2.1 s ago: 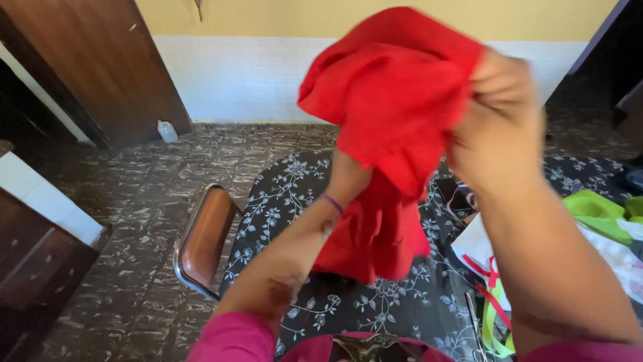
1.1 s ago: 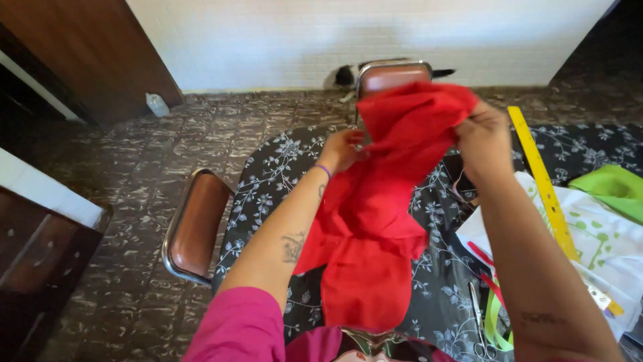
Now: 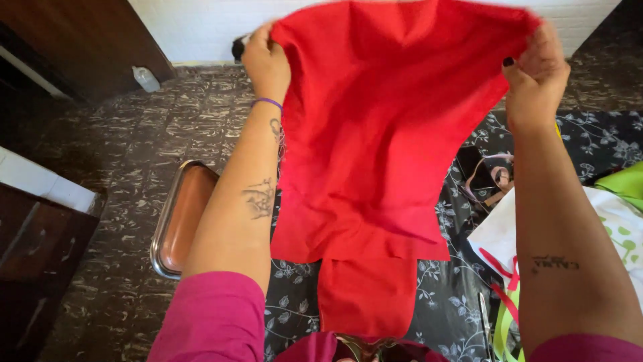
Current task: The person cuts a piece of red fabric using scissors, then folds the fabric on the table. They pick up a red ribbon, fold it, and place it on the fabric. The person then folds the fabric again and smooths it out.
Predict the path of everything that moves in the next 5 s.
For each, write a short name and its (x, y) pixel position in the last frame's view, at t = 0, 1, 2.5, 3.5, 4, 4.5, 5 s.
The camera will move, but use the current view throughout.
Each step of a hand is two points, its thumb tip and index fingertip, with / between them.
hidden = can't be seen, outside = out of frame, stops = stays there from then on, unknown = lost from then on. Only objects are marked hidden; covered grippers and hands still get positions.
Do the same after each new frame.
red fabric: (372, 146) (363, 207) (357, 246) (357, 235) (366, 241) (366, 245) (363, 239)
left hand: (273, 49)/(280, 24) (328, 276)/(323, 286) (285, 311)/(287, 310) (264, 239)/(254, 242) (283, 349)/(285, 334) (284, 270)/(277, 270) (306, 260)/(300, 257)
right hand: (503, 75)/(524, 29) (403, 295)/(402, 300) (420, 347)/(429, 341) (417, 259)/(403, 248) (469, 337)/(464, 338) (444, 291)/(464, 302) (412, 264)/(419, 269)

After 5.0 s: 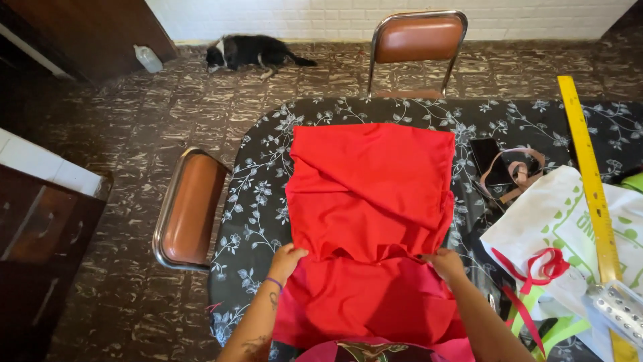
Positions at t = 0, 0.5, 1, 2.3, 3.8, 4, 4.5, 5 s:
red fabric: (370, 231) (371, 275) (376, 299) (358, 218) (359, 225) (357, 220) stops
left hand: (311, 252)/(304, 249) (251, 284)/(261, 269) (237, 209)/(244, 192) (276, 244)/(272, 248) (255, 295)/(250, 300) (248, 297)/(242, 304) (274, 303)/(275, 305) (255, 282)/(263, 280)
right hand: (420, 258)/(427, 264) (495, 314)/(483, 293) (540, 257)/(542, 242) (441, 266)/(432, 270) (481, 304)/(479, 322) (487, 299)/(486, 313) (437, 328)/(436, 327) (501, 346)/(500, 339)

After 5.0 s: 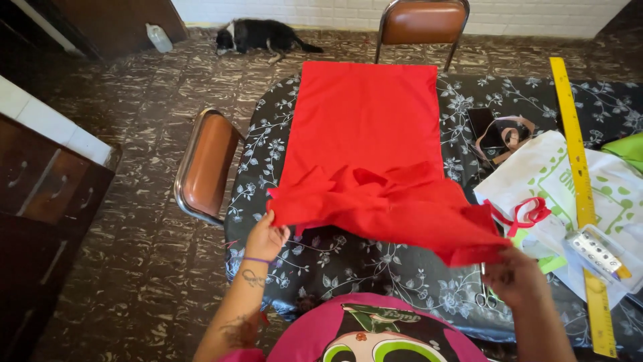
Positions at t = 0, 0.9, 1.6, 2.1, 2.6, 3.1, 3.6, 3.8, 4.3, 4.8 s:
red fabric: (367, 161) (365, 167) (366, 164) (371, 186) (365, 186) (366, 177) (367, 180) (367, 180) (367, 180) (369, 176)
left hand: (273, 211)/(280, 210) (282, 201)/(299, 199) (326, 222)/(319, 226) (296, 249)/(301, 245) (287, 238)/(280, 226) (305, 192)/(303, 185) (256, 273)/(261, 269) (267, 222)/(265, 219) (305, 201)/(296, 199) (304, 145)/(296, 147)
right hand: (486, 268)/(486, 262) (515, 254)/(502, 241) (522, 246)/(517, 245) (510, 276)/(500, 278) (442, 236)/(450, 231) (415, 184)/(423, 173) (472, 265)/(468, 265) (468, 240)/(472, 239) (422, 213)/(432, 218) (437, 161)/(443, 167)

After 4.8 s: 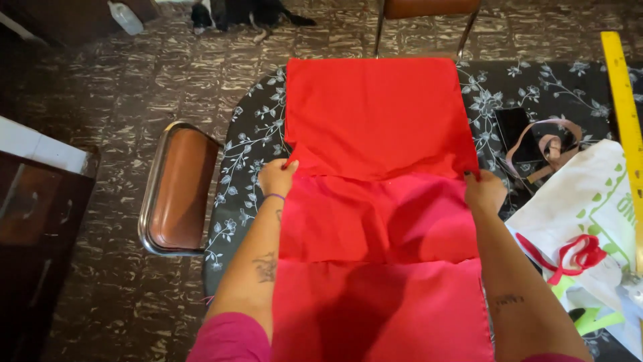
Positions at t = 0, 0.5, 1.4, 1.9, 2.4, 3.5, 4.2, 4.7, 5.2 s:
red fabric: (380, 196) (376, 198) (371, 215) (369, 223) (368, 230) (379, 219) (390, 207) stops
left hand: (298, 164)/(289, 165) (263, 193)/(266, 198) (276, 294)/(258, 279) (272, 283)/(261, 299) (274, 303)/(268, 308) (272, 287)/(262, 281) (295, 252)/(287, 251) (289, 237)/(288, 233) (316, 241)/(305, 238)
right hand: (463, 175)/(470, 182) (503, 211)/(503, 215) (464, 310)/(462, 300) (467, 331)/(473, 330) (515, 353)/(514, 348) (493, 307)/(500, 303) (493, 268)/(498, 272) (477, 261)/(490, 262) (474, 251)/(482, 255)

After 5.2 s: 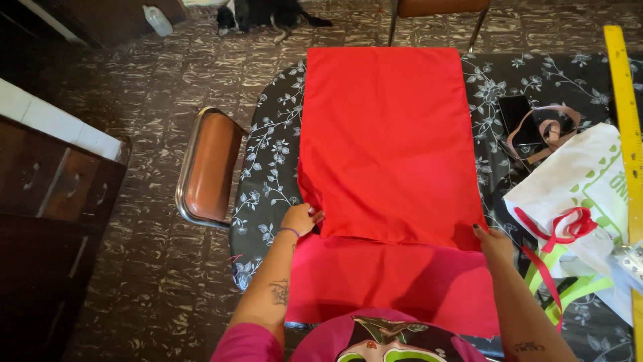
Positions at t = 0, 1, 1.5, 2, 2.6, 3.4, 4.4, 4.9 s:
red fabric: (390, 186) (389, 186) (386, 184) (386, 188) (383, 187) (376, 188) (372, 197) (382, 199)
left hand: (323, 215)/(314, 214) (314, 218)/(303, 224) (303, 222)/(293, 221) (299, 220)/(288, 218) (345, 263)/(351, 251) (291, 287)/(274, 277) (279, 285)/(267, 281) (324, 303)/(316, 263)
right hand: (469, 227)/(477, 232) (473, 228)/(479, 235) (478, 233)/(481, 236) (479, 234)/(484, 231) (422, 270)/(432, 254) (463, 307)/(481, 310) (479, 337)/(491, 344) (421, 321)/(454, 304)

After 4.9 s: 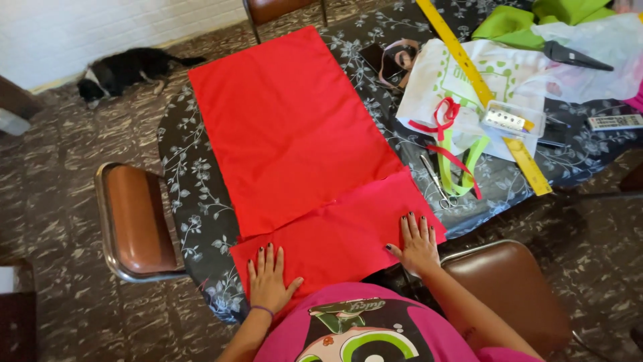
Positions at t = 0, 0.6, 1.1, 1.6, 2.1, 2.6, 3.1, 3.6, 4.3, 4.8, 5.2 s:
red fabric: (306, 166) (306, 166) (307, 155) (303, 164) (314, 161) (315, 167) (319, 122) (324, 83) (305, 147) (310, 167) (310, 176)
left hand: (303, 276)/(280, 247) (305, 280)/(282, 249) (347, 224)/(322, 209) (344, 200)/(331, 178) (278, 206)/(248, 224) (276, 222)/(273, 235) (164, 194)/(155, 186) outside (169, 101)/(158, 110) (237, 205)/(235, 211) (239, 234)/(239, 242)
right hand: (387, 244)/(404, 217) (388, 249)/(405, 220) (430, 222)/(426, 214) (471, 166)/(466, 167) (402, 158)/(404, 147) (395, 177)/(386, 160) (474, 73)/(474, 61) outside (382, 66)/(393, 62) (398, 154)/(396, 155) (399, 182)/(398, 181)

